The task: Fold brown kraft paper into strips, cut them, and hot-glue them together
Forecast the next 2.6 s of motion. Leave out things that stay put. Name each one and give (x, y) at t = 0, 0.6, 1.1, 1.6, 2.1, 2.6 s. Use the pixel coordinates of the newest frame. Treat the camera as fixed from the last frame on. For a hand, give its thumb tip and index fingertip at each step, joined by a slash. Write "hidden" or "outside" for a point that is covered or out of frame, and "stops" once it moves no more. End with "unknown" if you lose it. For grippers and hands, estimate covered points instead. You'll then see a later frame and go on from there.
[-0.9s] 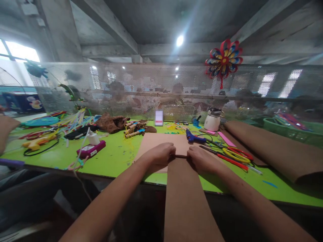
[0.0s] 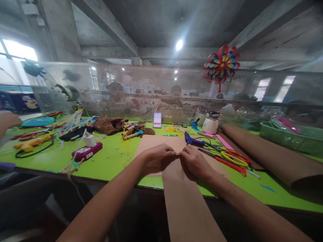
long brown kraft paper strip: (184, 195) (180, 199) (184, 195) (184, 190) (190, 189) (182, 193)
left hand: (177, 154)/(174, 160) (181, 158)/(181, 160) (182, 155)/(183, 156) (180, 152)/(176, 158) (179, 151)/(175, 157) (178, 155)/(179, 159)
right hand: (184, 156)/(183, 160) (181, 156)/(182, 162) (184, 150)/(187, 161) (186, 150)/(188, 158) (186, 150)/(185, 155) (183, 155)/(180, 157)

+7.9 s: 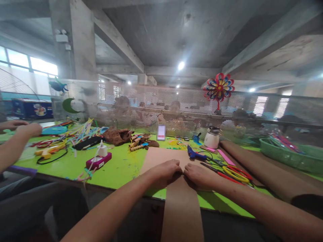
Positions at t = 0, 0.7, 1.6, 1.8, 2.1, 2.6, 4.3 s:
long brown kraft paper strip: (182, 205) (178, 198) (178, 197) (178, 198) (178, 203) (183, 200) (177, 184)
right hand: (188, 179)/(187, 177) (184, 169)/(183, 172) (184, 167)/(189, 175) (184, 168)/(188, 176) (183, 170)/(186, 177) (184, 166)/(188, 169) (180, 162)/(177, 166)

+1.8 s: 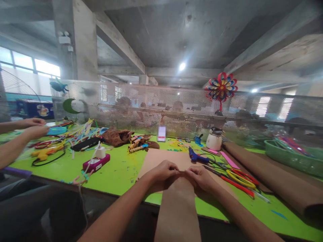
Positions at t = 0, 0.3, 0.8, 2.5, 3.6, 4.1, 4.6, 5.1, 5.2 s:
long brown kraft paper strip: (179, 205) (179, 210) (184, 208) (178, 189) (174, 172) (172, 177) (171, 191) (177, 200) (178, 200)
right hand: (186, 172)/(190, 181) (185, 174)/(187, 181) (186, 169)/(190, 173) (181, 166)/(178, 170) (164, 140)/(163, 138) (163, 135)/(164, 140) (177, 164)/(178, 169) (178, 171)/(179, 174) (179, 172)/(179, 174)

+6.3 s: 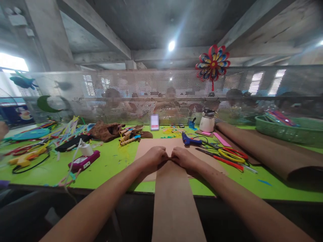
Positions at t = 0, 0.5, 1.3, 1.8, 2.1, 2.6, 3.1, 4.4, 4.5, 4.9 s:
long brown kraft paper strip: (174, 198) (171, 176) (179, 200) (175, 200) (176, 200) (175, 192) (175, 194) (178, 196) (179, 196) (184, 194)
left hand: (168, 158)/(168, 161) (162, 160)/(168, 161) (167, 160)/(166, 160) (159, 160)/(165, 162) (158, 161)/(166, 162) (167, 151)/(164, 158) (169, 158)/(166, 162) stops
right hand: (173, 159)/(172, 160) (179, 161)/(177, 161) (176, 160)/(176, 161) (180, 164)/(178, 163) (179, 165)/(178, 164) (179, 157)/(177, 157) (174, 158)/(173, 156) (174, 158)/(176, 163) (174, 158)/(178, 162) (178, 153)/(183, 157)

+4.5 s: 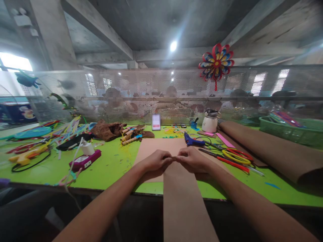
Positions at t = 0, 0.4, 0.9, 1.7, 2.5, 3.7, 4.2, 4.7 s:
long brown kraft paper strip: (183, 198) (187, 196) (186, 189) (180, 182) (175, 199) (173, 200) (172, 199) (188, 191)
left hand: (174, 160)/(172, 163) (173, 158)/(166, 163) (170, 156)/(166, 161) (171, 152)/(173, 158) (168, 160)/(169, 160) (158, 165)/(167, 163) (161, 162)/(167, 163) (172, 152)/(170, 157)
right hand: (177, 158)/(181, 162) (181, 153)/(186, 157) (184, 148)/(179, 147) (175, 162)/(176, 167) (177, 160)/(177, 160) (184, 163)/(183, 164) (181, 164)/(182, 165) (182, 153)/(179, 156)

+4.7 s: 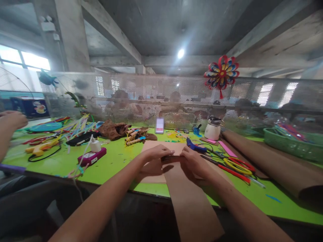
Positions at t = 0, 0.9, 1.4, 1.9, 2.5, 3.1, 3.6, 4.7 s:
long brown kraft paper strip: (188, 195) (181, 194) (183, 204) (180, 205) (172, 202) (181, 196) (177, 186) (179, 196)
left hand: (174, 156)/(172, 161) (177, 163)/(175, 167) (179, 165)/(174, 170) (179, 167)/(174, 170) (174, 164)/(171, 166) (172, 157)/(168, 160) (178, 167)/(181, 169) (174, 161)/(173, 163)
right hand: (184, 157)/(181, 160) (179, 159)/(186, 167) (181, 162)/(187, 168) (179, 166)/(184, 171) (183, 167)/(186, 171) (190, 151)/(190, 158) (186, 165)/(186, 167) (180, 161)/(183, 167)

